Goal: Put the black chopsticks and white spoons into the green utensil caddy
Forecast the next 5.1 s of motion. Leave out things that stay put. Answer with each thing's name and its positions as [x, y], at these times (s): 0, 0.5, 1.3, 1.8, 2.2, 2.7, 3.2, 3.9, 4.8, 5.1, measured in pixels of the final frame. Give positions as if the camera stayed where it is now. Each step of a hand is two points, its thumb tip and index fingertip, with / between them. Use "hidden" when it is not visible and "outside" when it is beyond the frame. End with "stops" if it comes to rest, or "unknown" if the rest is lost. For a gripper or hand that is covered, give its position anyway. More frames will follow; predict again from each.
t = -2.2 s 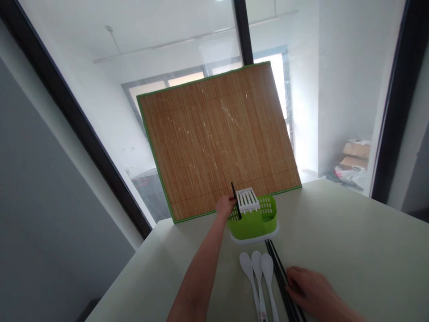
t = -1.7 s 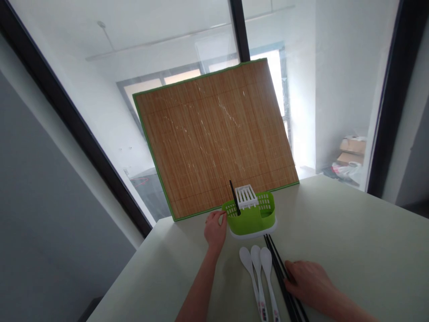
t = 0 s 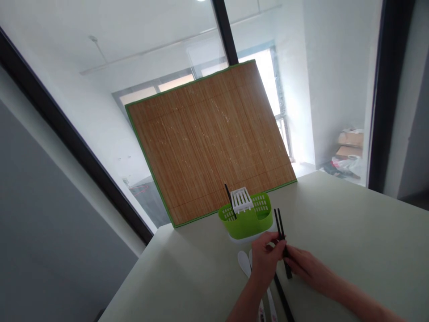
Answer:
pair of black chopsticks: [284, 245] [280, 251] [213, 193] [227, 203] stops
pair of black chopsticks: [279, 286] [279, 286] [279, 286] [279, 286] [279, 286] [279, 286] [285, 274] [309, 247] [283, 247] [207, 198]
left hand: [284, 243]/[286, 238] [282, 250]/[283, 244] [214, 190]/[212, 189] [229, 202]/[227, 203] [230, 203]/[228, 206] [220, 207]/[220, 208] [211, 225]/[213, 221] [230, 232]/[232, 226] [281, 242]/[283, 237] [214, 201]/[213, 195]
right hand: [287, 260]/[283, 261] [285, 271]/[278, 269] [287, 268]/[284, 271] [288, 269]/[285, 273] [289, 270]/[286, 274] [291, 277]/[286, 274] [300, 283]/[285, 270] [315, 250]/[313, 253] [289, 263]/[287, 266] [293, 261]/[287, 262]

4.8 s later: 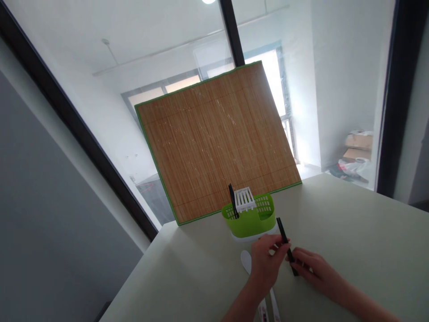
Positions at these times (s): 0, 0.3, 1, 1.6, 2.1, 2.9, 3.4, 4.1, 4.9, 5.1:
pair of black chopsticks: [288, 248] [214, 197] [228, 203] [233, 203] [233, 203] hidden hidden hidden hidden hidden
white spoon: [273, 296] [273, 296] [273, 296] [273, 296] [273, 296] [273, 285] [270, 259] [227, 225] [227, 208] [228, 212]
left hand: [285, 243]/[287, 237] [220, 200]/[218, 194] [230, 201]/[228, 203] [235, 200]/[234, 203] [214, 217]/[216, 215] [243, 256]/[245, 250] [262, 251]/[262, 242] [219, 217]/[220, 212] [222, 199]/[222, 197] [225, 201]/[225, 203]
right hand: [293, 264]/[290, 267] [297, 262]/[291, 263] [296, 268]/[291, 271] [295, 269]/[291, 273] [294, 270]/[291, 273] [273, 252]/[277, 259] [272, 235]/[272, 236] [275, 238]/[273, 240] [267, 251]/[265, 252] [266, 252]/[265, 255]

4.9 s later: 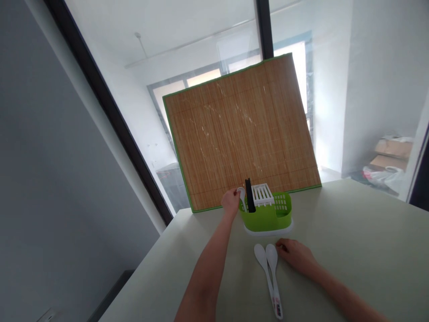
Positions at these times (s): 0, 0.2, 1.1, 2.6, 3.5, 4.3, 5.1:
white spoon: [274, 276] [274, 276] [274, 275] [250, 210] [245, 202] stops
white spoon: [267, 274] [267, 274] [267, 274] [267, 274] [267, 274] [269, 276] [269, 248]
left hand: [238, 191]/[238, 190] [241, 194]/[240, 195] [230, 203]/[227, 200] [236, 198]/[236, 198] [239, 193]/[238, 195] [244, 236]/[245, 233] [259, 237]/[261, 229]
right hand: [280, 247]/[278, 248] [279, 247]/[277, 250] [276, 249]/[277, 255] [286, 229]/[282, 230] [273, 246]/[267, 244] [265, 253]/[267, 258] [269, 236]/[269, 238]

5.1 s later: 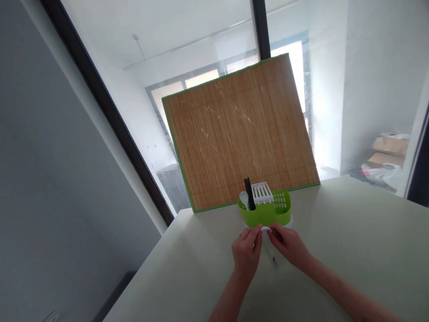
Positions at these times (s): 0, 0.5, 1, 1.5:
white spoon: [269, 244] [266, 236] [243, 196] [245, 202]
left hand: [260, 234]/[261, 226] [257, 222]/[258, 216] [235, 185]/[235, 183] [240, 197]/[239, 199]
right hand: [269, 233]/[269, 234] [274, 236]/[270, 234] [280, 236]/[275, 232] [279, 238]/[273, 234]

